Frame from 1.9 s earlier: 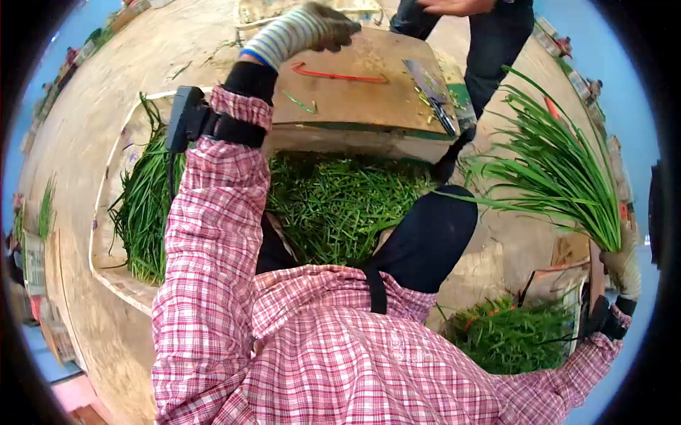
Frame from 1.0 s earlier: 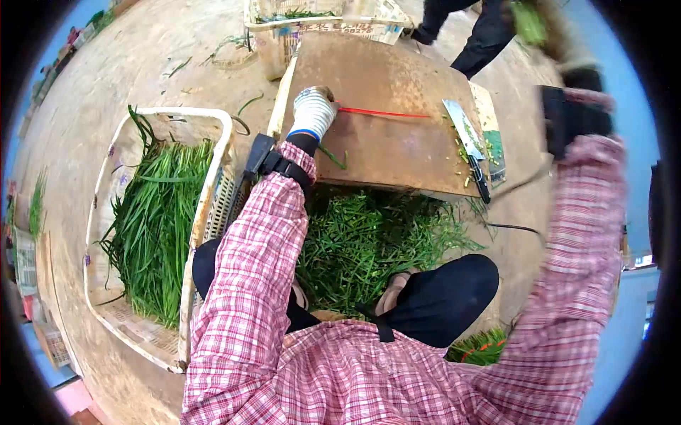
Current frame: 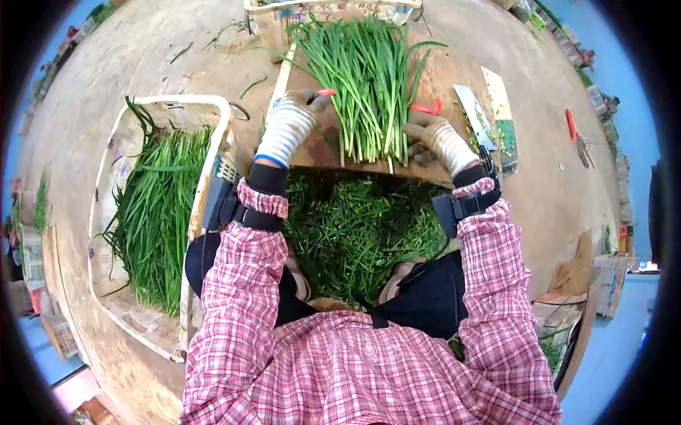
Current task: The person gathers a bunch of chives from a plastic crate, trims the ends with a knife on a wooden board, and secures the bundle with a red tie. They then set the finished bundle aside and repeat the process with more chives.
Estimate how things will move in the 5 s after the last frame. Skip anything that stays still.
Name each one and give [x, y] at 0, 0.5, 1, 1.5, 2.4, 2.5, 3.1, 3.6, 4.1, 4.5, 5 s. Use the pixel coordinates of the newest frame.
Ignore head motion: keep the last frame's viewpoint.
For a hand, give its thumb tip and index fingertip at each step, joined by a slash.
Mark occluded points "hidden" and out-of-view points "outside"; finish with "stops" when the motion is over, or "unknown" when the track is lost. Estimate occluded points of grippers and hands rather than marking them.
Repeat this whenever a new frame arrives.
bunch of green chives: [364, 87] [364, 87] [370, 83] [367, 80] [369, 79] [369, 79] [376, 78] [240, 106] stops
left hand: [323, 97]/[314, 98] [349, 98]/[330, 88] [373, 108]/[360, 95] [374, 110]/[360, 95] [368, 98]/[363, 90] [371, 100]/[366, 92] [375, 119]/[347, 108] [338, 100]/[329, 97] [335, 99]/[329, 96] [309, 152]/[304, 141] [316, 106]/[314, 103]
right hand: [402, 126]/[403, 125] [393, 179]/[391, 170] [390, 215]/[393, 213] [372, 204]/[373, 200] [375, 136]/[387, 141] [377, 142]/[389, 147] [401, 121]/[404, 118] [412, 134]/[409, 130] [397, 185]/[387, 172] [439, 133]/[434, 121] [426, 117]/[430, 108]

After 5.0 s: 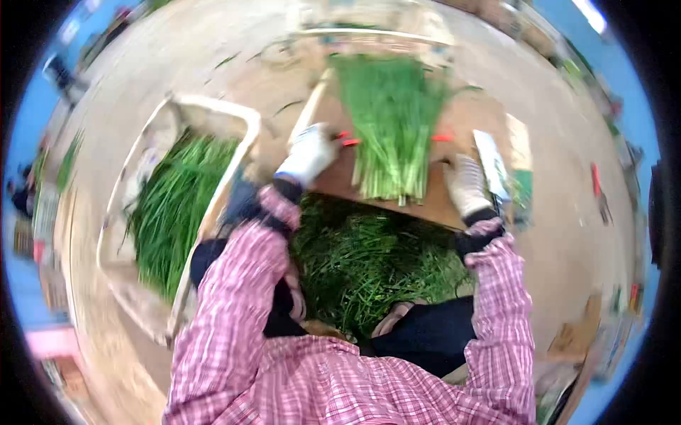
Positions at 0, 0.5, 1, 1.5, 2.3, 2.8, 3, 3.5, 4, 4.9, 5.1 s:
bunch of green chives: hidden hidden hidden [190, 269] [194, 282] [168, 278] [164, 281] [141, 221] [38, 186] [429, 305] [364, 315]
left hand: [338, 136]/[337, 134] [159, 182]/[161, 172] [117, 271]/[112, 263] [129, 350]/[126, 345] [138, 356]/[135, 351] [162, 321]/[143, 305] [161, 300]/[146, 287] [108, 266]/[102, 251] [62, 236]/[32, 211] [406, 343]/[442, 279] [350, 346]/[382, 285]
right hand: [442, 160]/[447, 152] [450, 137]/[453, 124] [161, 232]/[155, 233] [193, 304]/[187, 300] [194, 305]/[192, 297] [173, 284]/[164, 282] [178, 290]/[154, 280] [125, 203]/[118, 191] unknown

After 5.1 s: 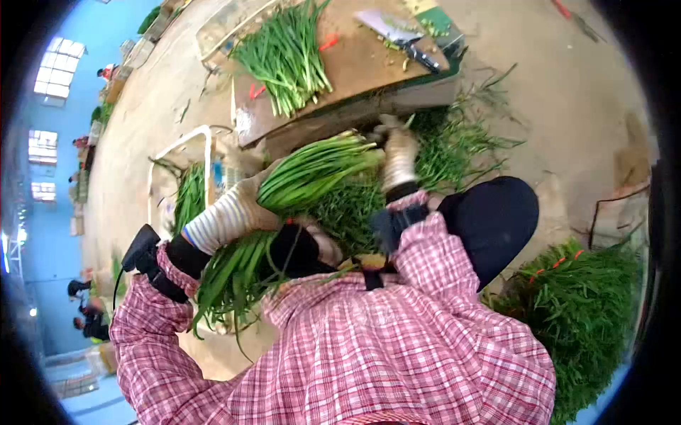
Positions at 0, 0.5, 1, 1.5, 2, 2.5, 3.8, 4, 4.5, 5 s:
bunch of green chives: [287, 189] [285, 201] [276, 222] [280, 224] [277, 224] [276, 223] [275, 225] [277, 225] [269, 219] [255, 204]
left hand: [287, 222]/[293, 160] [281, 228]/[288, 168] [271, 254]/[280, 207] [279, 256]/[287, 224] [276, 257]/[284, 218] [272, 245]/[279, 195] [276, 244]/[281, 195] [277, 244]/[284, 197] [268, 239]/[273, 192] [236, 218]/[256, 181]
right hand: [391, 117]/[384, 119] [351, 144]/[345, 139] [354, 149]/[350, 147] [332, 180]/[329, 169] [353, 152]/[348, 143] [333, 161]/[326, 150] [335, 186]/[330, 177] [338, 179]/[335, 172] [361, 151]/[359, 149] [343, 156]/[343, 152]

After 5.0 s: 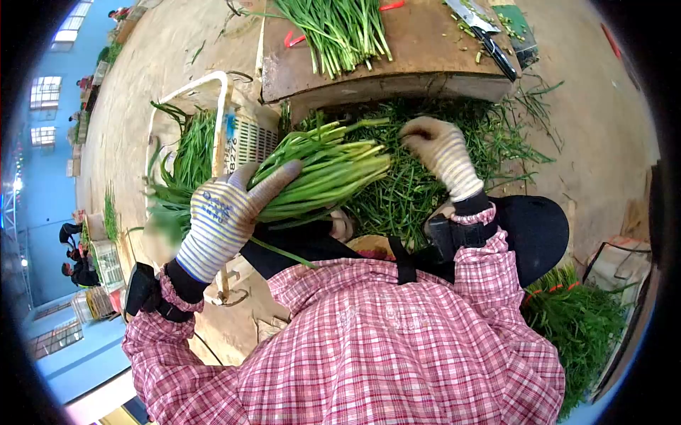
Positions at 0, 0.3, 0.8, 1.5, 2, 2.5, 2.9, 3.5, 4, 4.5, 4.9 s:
bunch of green chives: [287, 186] [294, 190] [289, 199] [303, 201] [298, 201] [290, 204] [292, 210] [299, 210] [304, 203] stops
left hand: [259, 198]/[294, 159] [263, 194]/[311, 168] [267, 203]/[307, 180] [281, 206]/[326, 188] [279, 204]/[320, 182] [286, 239]/[291, 201] [295, 234]/[300, 214] [309, 241]/[312, 203] [311, 233]/[310, 187] [303, 235]/[306, 199] [311, 236]/[311, 196]
right hand: [396, 141]/[395, 135] [386, 144]/[386, 130] [428, 129]/[425, 117] [366, 151]/[354, 135] [401, 124]/[394, 112] [389, 146]/[376, 127] [370, 171]/[386, 147] [363, 156]/[366, 141] [376, 166]/[384, 153] [389, 135]/[388, 126] [371, 164]/[367, 143]

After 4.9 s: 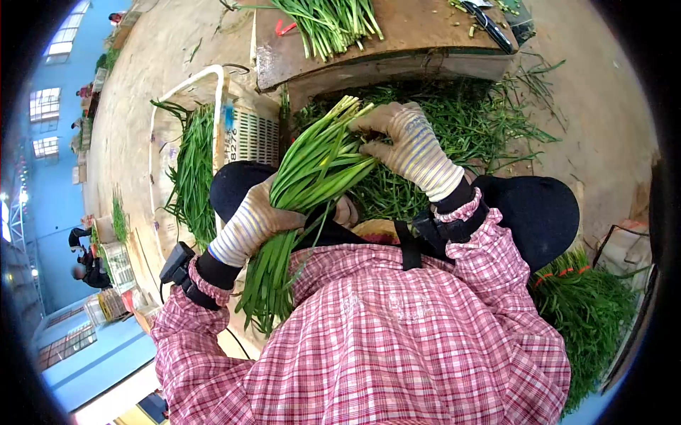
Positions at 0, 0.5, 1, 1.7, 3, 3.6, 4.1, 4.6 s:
bunch of green chives: [300, 186] [301, 189] [291, 186] [290, 180] [302, 182] [317, 106] [356, 111] [350, 125]
left hand: [308, 218]/[308, 178] [306, 219]/[309, 172] [295, 219]/[295, 171] [289, 193]/[294, 148] [296, 214]/[301, 185] [312, 132]/[322, 129] [352, 144]/[361, 139] [351, 163]/[369, 136]
right hand: [366, 142]/[361, 121] [359, 150]/[365, 130] [379, 128]/[376, 117] [393, 119]/[396, 114] [382, 120]/[381, 110] [451, 74]/[464, 54] [477, 86]/[460, 93] [462, 42]/[470, 39]

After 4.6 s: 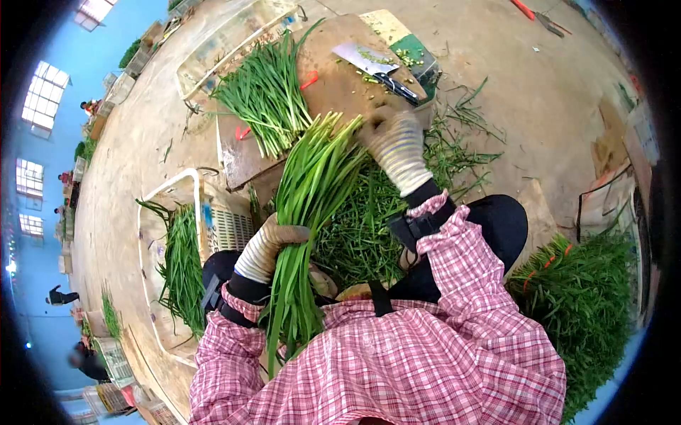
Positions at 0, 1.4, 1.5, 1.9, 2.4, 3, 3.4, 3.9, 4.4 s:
bunch of green chives: [300, 207] [287, 184] [312, 177] [367, 168] [353, 173] [203, 193] [252, 228] [186, 160] [187, 117]
left hand: [305, 235]/[316, 213] [299, 209]/[309, 180] [325, 203]/[322, 169] [361, 197]/[361, 167] [314, 223]/[310, 181] [220, 279]/[326, 263] [258, 274]/[311, 242] [210, 181]/[218, 148] [192, 137]/[206, 122]
right hand: [369, 116]/[376, 110] [374, 127]/[341, 128] [401, 105]/[337, 104] [383, 109]/[379, 84] [387, 65]/[377, 49] [257, 291]/[224, 267] [306, 357]/[284, 352] [205, 205]/[198, 158] [192, 157]/[185, 139]

